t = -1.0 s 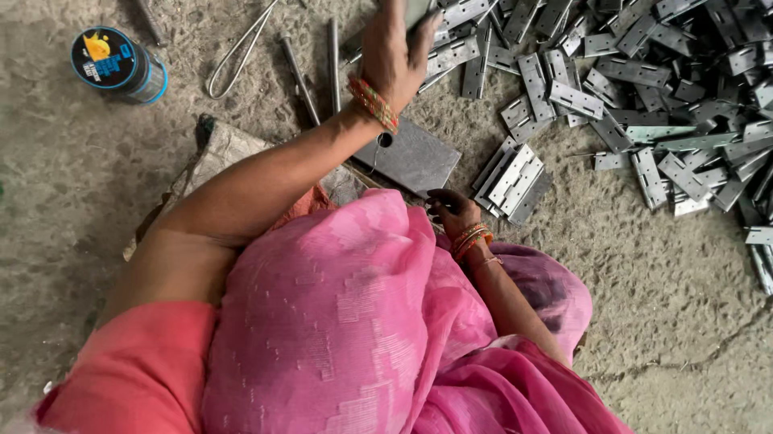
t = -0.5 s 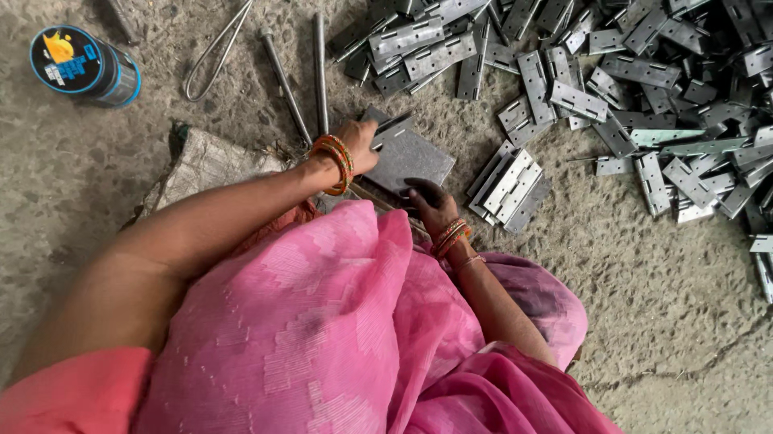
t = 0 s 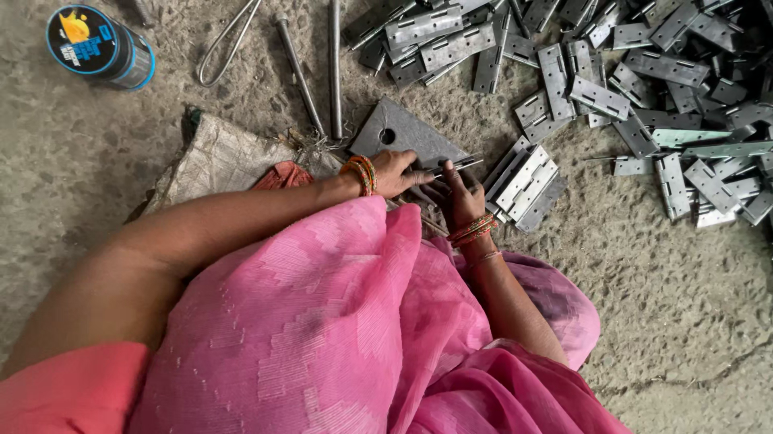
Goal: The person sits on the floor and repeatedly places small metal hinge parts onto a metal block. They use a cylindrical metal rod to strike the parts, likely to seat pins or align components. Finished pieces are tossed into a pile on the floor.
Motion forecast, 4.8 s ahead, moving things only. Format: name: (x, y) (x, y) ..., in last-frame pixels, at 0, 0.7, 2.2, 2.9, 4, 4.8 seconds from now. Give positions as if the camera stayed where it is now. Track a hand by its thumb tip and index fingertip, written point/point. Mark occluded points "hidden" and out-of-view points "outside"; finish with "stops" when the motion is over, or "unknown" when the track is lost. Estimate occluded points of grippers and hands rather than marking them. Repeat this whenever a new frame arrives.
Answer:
metal hinge: (444, 171) (423, 160) (433, 138) (432, 142) (430, 135) (429, 135)
metal striking rod with bolt head: (301, 76) (301, 76) (283, 58) (428, 114) (448, 27) (439, 121)
left hand: (429, 180)/(408, 170) (406, 161)/(396, 160) (276, 66)/(278, 89) (388, 142)/(378, 139) (396, 72)/(396, 63) (399, 139)/(398, 116)
right hand: (451, 167)/(441, 167) (431, 172)/(426, 167) (428, 143)/(433, 123) (431, 150)/(434, 130) (430, 143)/(432, 126) (432, 137)/(431, 128)

